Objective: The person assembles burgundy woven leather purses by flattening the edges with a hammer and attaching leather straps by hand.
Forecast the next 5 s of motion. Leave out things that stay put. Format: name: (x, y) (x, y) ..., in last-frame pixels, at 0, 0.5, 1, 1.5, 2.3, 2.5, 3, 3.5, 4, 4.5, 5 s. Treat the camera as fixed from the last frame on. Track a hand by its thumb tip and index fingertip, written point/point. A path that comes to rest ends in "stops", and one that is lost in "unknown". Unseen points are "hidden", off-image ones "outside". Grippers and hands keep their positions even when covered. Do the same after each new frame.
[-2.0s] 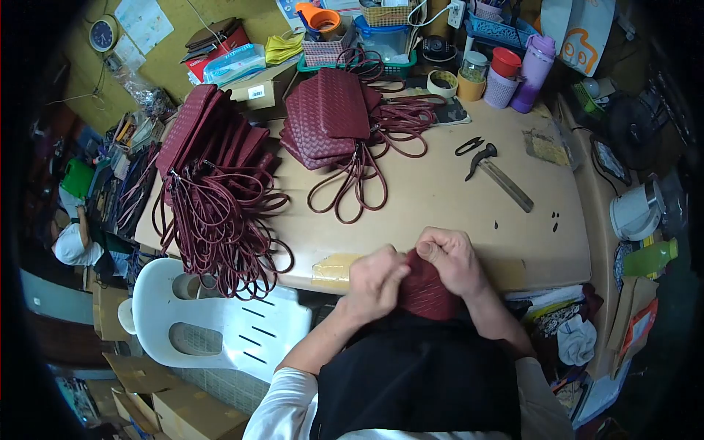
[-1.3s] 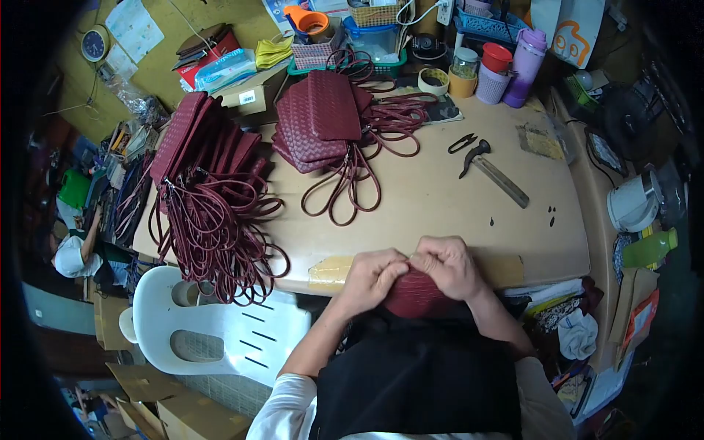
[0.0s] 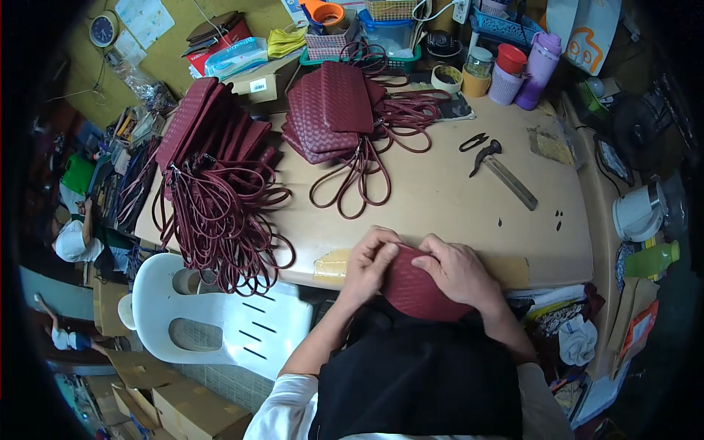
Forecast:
burgundy woven leather purse: (420, 288) (414, 277) (400, 246) (398, 240) (399, 240) (399, 241) (448, 271) (447, 269) (448, 271) stops
wooden-handled hammer: (502, 174) (502, 174) (500, 177) (495, 194) (490, 214) (481, 220) (502, 207) (460, 183) (477, 211) (466, 222) (454, 219)
left hand: (394, 244)/(398, 241) (346, 243)/(349, 244) (437, 277)/(443, 243) (433, 276)/(446, 250) (430, 267)/(439, 239) (429, 263)/(434, 245) (433, 281)/(431, 250) (433, 278)/(430, 251) stops
right hand: (415, 258)/(427, 256) (465, 238)/(474, 253) (491, 175)/(499, 165) (476, 197)/(484, 185) (478, 216)/(487, 224) (473, 220)/(482, 220) (490, 210)/(499, 204) (448, 191)/(459, 185) (460, 218)/(471, 219) (452, 227)/(465, 223) (436, 222)/(447, 213)

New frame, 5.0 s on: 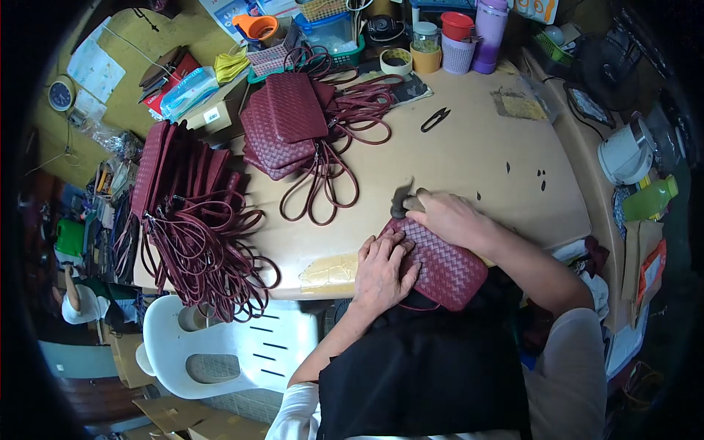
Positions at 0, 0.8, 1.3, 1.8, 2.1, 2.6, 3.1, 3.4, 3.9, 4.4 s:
burgundy woven leather purse: (432, 263) (433, 261) (432, 262) (431, 262) (432, 261) (416, 270) (405, 251) stops
wooden-handled hammer: (421, 206) (436, 207) (437, 211) (425, 204) (449, 164) (450, 165) (446, 162) (410, 201) (434, 196) (469, 211)
left hand: (415, 266)/(409, 243) (415, 266)/(409, 243) (415, 265)/(410, 243) (416, 266)/(410, 243) (405, 231)/(390, 210) (385, 231)/(384, 232) (419, 282)/(410, 247) stops
right hand: (406, 212)/(417, 199) (425, 214)/(438, 204) (426, 209)/(436, 201) (416, 191)/(428, 185) (434, 167)/(439, 152) (404, 240)/(414, 231) (427, 168)/(438, 155) (400, 211)/(410, 203) (422, 203)/(434, 195) (461, 215)/(472, 211)

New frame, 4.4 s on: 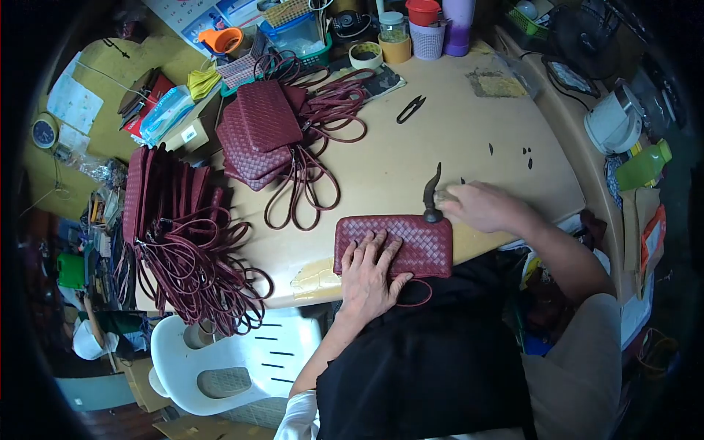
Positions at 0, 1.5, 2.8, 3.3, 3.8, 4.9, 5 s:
burgundy woven leather purse: (393, 246) (326, 220) (66, 193) (131, 194) stops
wooden-handled hammer: (452, 199) (459, 152) stops
burgundy woven leather purse: (269, 114) (269, 114) (269, 114) (269, 114) (269, 114) (384, 254) (388, 254)
left hand: (410, 274)/(397, 240) (321, 259)/(303, 235) (89, 240)/(89, 239) (117, 226)/(140, 225) (230, 162)/(217, 144) (324, 259)/(324, 263) (321, 253)/(323, 262)
right hand: (445, 204)/(456, 199) (370, 214)/(369, 217) (384, 234)/(377, 226) (387, 235)/(380, 226) (464, 162)/(464, 140) (423, 224)/(415, 213) (426, 222)/(422, 219)

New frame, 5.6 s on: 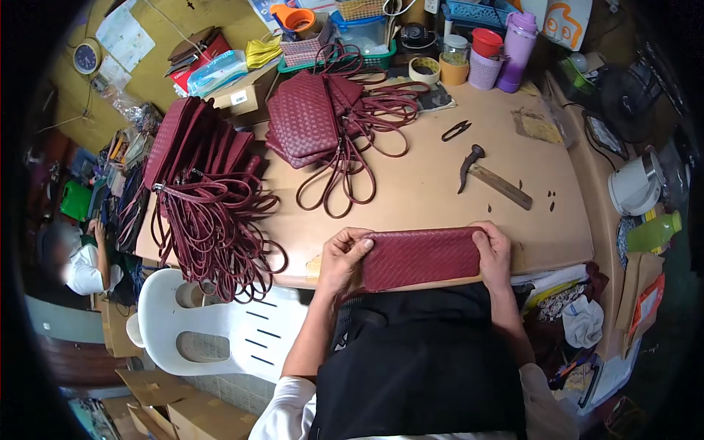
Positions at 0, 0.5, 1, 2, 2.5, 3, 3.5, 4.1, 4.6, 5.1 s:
wooden-handled hammer: (493, 179) (493, 179) (491, 180) (496, 223) (467, 213) (433, 206) (375, 189) (447, 213) (508, 222) (512, 216)
burgundy woven leather purse: (421, 258) (423, 262) (412, 258) (412, 258) (425, 249) (420, 248) (419, 248) (424, 248) (429, 250) (415, 228)
left hand: (369, 240)/(369, 235) (377, 252)/(376, 250) (451, 295)/(463, 254) (428, 290)/(435, 256) (443, 281)/(446, 252) (444, 279)/(445, 252) (444, 280)/(444, 253) (443, 280)/(447, 252) (438, 284)/(445, 256) (394, 220)/(383, 199)
right hand: (474, 230)/(469, 232) (483, 231)/(476, 237) (480, 176)/(489, 161) (489, 227)/(498, 217) (461, 216)/(470, 206) (423, 202)/(434, 190) (372, 204)/(383, 192) (441, 209)/(447, 202) (503, 214)/(512, 213) (508, 213)/(513, 219)

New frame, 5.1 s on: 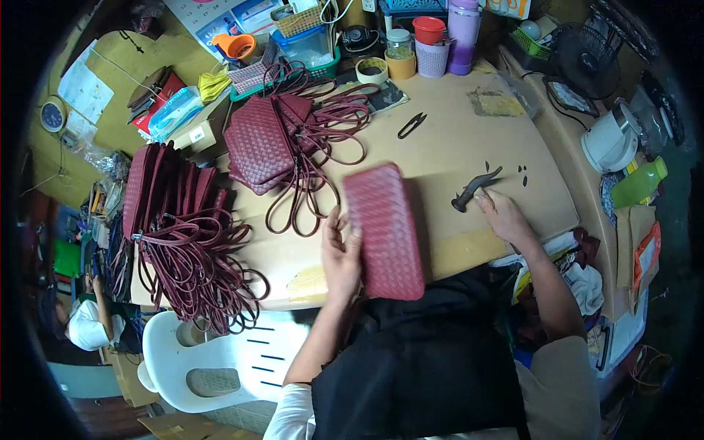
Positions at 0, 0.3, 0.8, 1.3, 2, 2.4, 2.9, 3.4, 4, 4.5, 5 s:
wooden-handled hammer: (484, 199) (457, 188) (432, 149) (439, 167) (445, 159) (467, 231) (472, 243) (453, 228) (378, 191) (405, 195) (479, 200)
burgundy woven leather purse: (384, 232) (399, 242) (401, 236) (404, 238) (402, 212) (399, 213) (411, 225) (419, 260) (412, 259) (413, 245) (417, 246)
left hand: (359, 230)/(345, 210) (406, 252)/(405, 215) (406, 230)/(398, 197) (388, 188)/(376, 177) (371, 164)/(360, 166) (373, 166)/(362, 166) (373, 185)/(362, 185) (377, 238)/(376, 237) (393, 284)/(383, 257) (402, 272)/(391, 250) (411, 279)/(412, 247)
right hand: (477, 198)/(485, 202) (456, 191)/(457, 179) (424, 167)/(431, 157) (429, 164)/(439, 160) (435, 162)/(444, 155) (457, 230)/(466, 228) (459, 250)/(468, 241) (444, 232)/(454, 218) (368, 198)/(379, 189) (397, 203)/(410, 194) (471, 197)/(480, 198)

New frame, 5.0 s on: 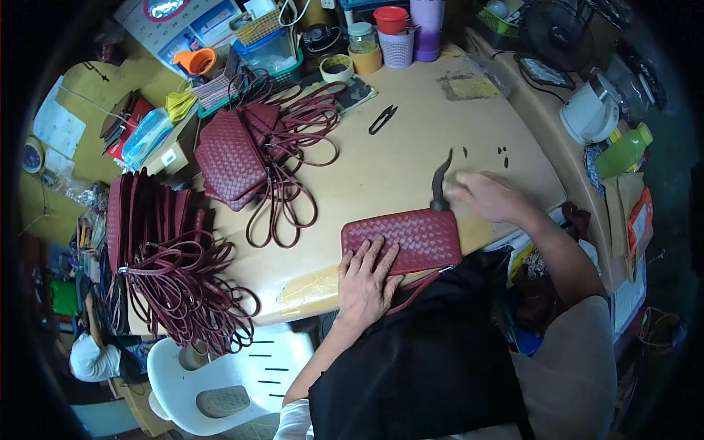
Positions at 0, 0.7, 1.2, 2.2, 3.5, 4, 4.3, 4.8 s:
wooden-handled hammer: (460, 188) (449, 160) (420, 154) stops
burgundy woven leather purse: (400, 243) (408, 242) (398, 246) (379, 252) (83, 250) (118, 214) (106, 233) (106, 233)
burgundy woven leather purse: (232, 156) (232, 156) (232, 156) (232, 156) (232, 156) (232, 156) (232, 156) (241, 128)
left hand: (400, 277)/(396, 245) (363, 234)/(351, 213) (341, 230)/(343, 236) (350, 281)/(339, 252) (74, 292)/(60, 267) (130, 247)/(108, 239) (181, 196)/(164, 179) (255, 191)/(250, 167)
right hand: (451, 187)/(461, 186) (430, 166)/(431, 145) (352, 229)/(361, 226) (407, 259)/(407, 238) (400, 296)/(385, 280) (457, 188)/(453, 167) (437, 171)/(434, 148) (451, 158)/(455, 144)

